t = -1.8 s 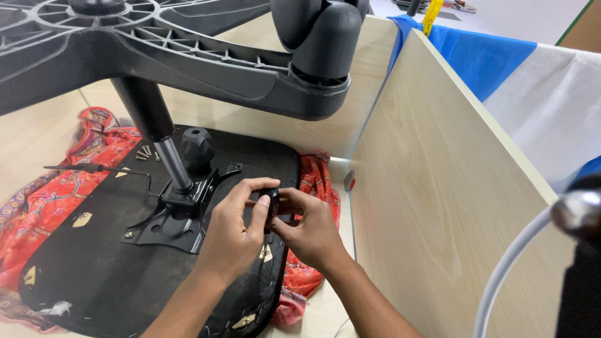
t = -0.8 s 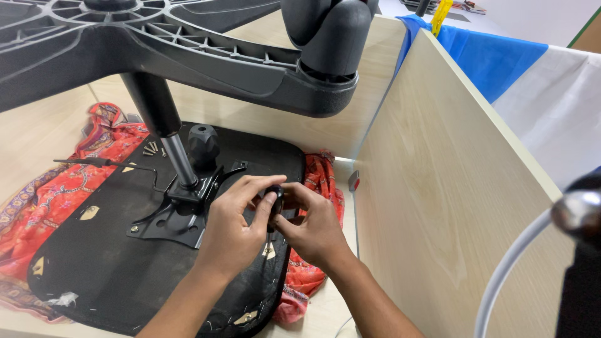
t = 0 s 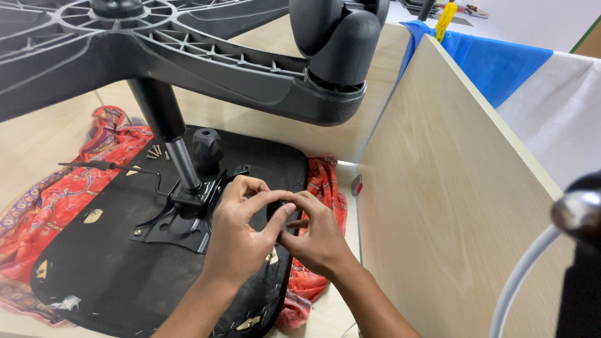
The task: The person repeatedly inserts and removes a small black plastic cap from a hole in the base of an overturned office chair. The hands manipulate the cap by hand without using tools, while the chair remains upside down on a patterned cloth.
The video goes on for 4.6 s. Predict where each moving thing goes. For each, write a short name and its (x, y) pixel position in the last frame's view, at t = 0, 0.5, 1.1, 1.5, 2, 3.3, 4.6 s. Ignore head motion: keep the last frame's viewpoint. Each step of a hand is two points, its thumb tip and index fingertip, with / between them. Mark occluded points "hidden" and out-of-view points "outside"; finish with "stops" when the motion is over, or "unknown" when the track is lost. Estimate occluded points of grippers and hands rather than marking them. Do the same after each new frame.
left hand: (289, 210)/(286, 192) (291, 210)/(292, 195) (289, 210)/(290, 196) (297, 219)/(297, 201) (291, 217)/(293, 194) (291, 213)/(286, 197) (289, 206)/(296, 189)
right hand: (275, 223)/(274, 202) (279, 221)/(283, 208) (275, 221)/(265, 200) (286, 219)/(281, 214) (280, 222)/(280, 209) (274, 221)/(281, 205) (282, 213)/(281, 198)

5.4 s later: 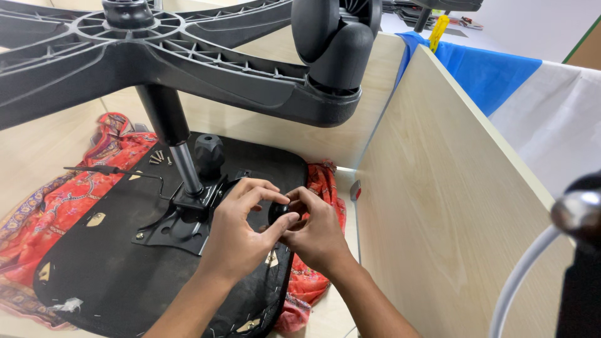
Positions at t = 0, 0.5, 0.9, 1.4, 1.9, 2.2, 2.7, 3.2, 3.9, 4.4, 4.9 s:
left hand: (293, 216)/(282, 199) (290, 214)/(286, 198) (287, 207)/(289, 193) (286, 212)/(289, 195) (291, 215)/(287, 199) (289, 213)/(288, 191) (287, 214)/(287, 201) (286, 215)/(286, 196) (283, 210)/(284, 194) stops

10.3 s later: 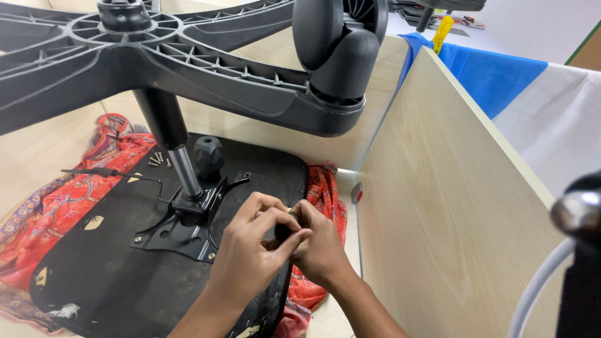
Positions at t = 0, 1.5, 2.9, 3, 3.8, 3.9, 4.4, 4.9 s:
small black plastic knob-like handle: (283, 231) (270, 224) (290, 216) (290, 216) (281, 206) (282, 210) (283, 215) (281, 219)
left hand: (307, 235)/(293, 221) (287, 222)/(286, 205) (290, 219)/(299, 190) (299, 224)/(297, 197) (283, 211)/(286, 189) (282, 209)/(286, 193) (287, 217)/(291, 200) (296, 226)/(291, 203)
right hand: (280, 240)/(291, 225) (275, 236)/(278, 217) (279, 230)/(277, 212) (280, 233)/(282, 213) (280, 223)/(280, 200) (280, 227)/(280, 201) (281, 223)/(279, 208) (280, 232)/(282, 211)

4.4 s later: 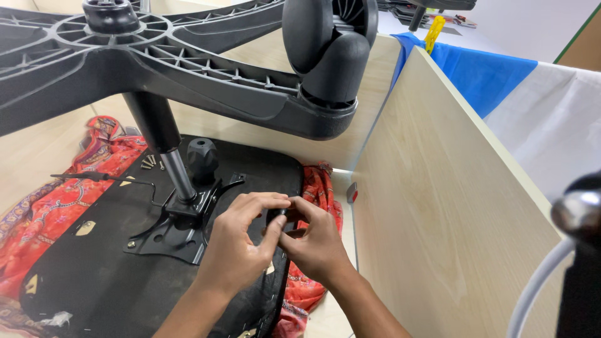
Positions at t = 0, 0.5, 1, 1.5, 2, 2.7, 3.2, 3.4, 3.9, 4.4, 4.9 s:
small black plastic knob-like handle: (277, 217) (275, 221) (278, 221) (269, 225) (269, 226) (282, 215) (278, 218) (274, 227) (275, 224) (276, 221) (283, 225)
left hand: (281, 219)/(285, 202) (291, 228)/(285, 205) (289, 229)/(283, 203) (283, 227)/(281, 207) (283, 227)/(283, 209) (283, 221)/(290, 199) (282, 223)/(286, 202) (291, 229)/(286, 215) (292, 224)/(292, 205) (293, 220)/(288, 200) (294, 226)/(293, 206)
right hand: (275, 225)/(274, 209) (275, 234)/(276, 212) (276, 236)/(284, 217) (273, 235)/(277, 215) (273, 237)/(276, 218) (274, 225)/(272, 207) (270, 230)/(266, 217) (269, 238)/(284, 223) (278, 231)/(281, 217) (279, 231)/(280, 219) (279, 235)/(273, 211)

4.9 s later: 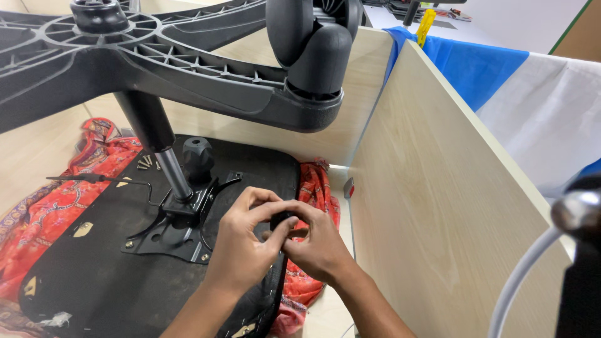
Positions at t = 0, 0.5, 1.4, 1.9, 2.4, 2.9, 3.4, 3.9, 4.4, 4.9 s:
small black plastic knob-like handle: (281, 221) (272, 213) (272, 215) (278, 216) (279, 220) (273, 215) (269, 215) (274, 217) (269, 222) (265, 220)
left hand: (291, 221)/(290, 202) (279, 219)/(279, 193) (279, 218)/(285, 194) (274, 217)/(285, 196) (278, 218)/(291, 201) (282, 222)/(283, 198) (283, 218)/(283, 196) (286, 221)/(286, 197) (286, 219)/(283, 209) (282, 225)/(278, 200)
right hand: (277, 232)/(270, 208) (270, 227)/(271, 203) (273, 227)/(275, 207) (272, 232)/(276, 208) (272, 228)/(274, 213) (271, 230)/(280, 212) (271, 228)/(275, 209) (270, 232)/(280, 216) (268, 231)/(271, 217) (265, 238)/(273, 216)

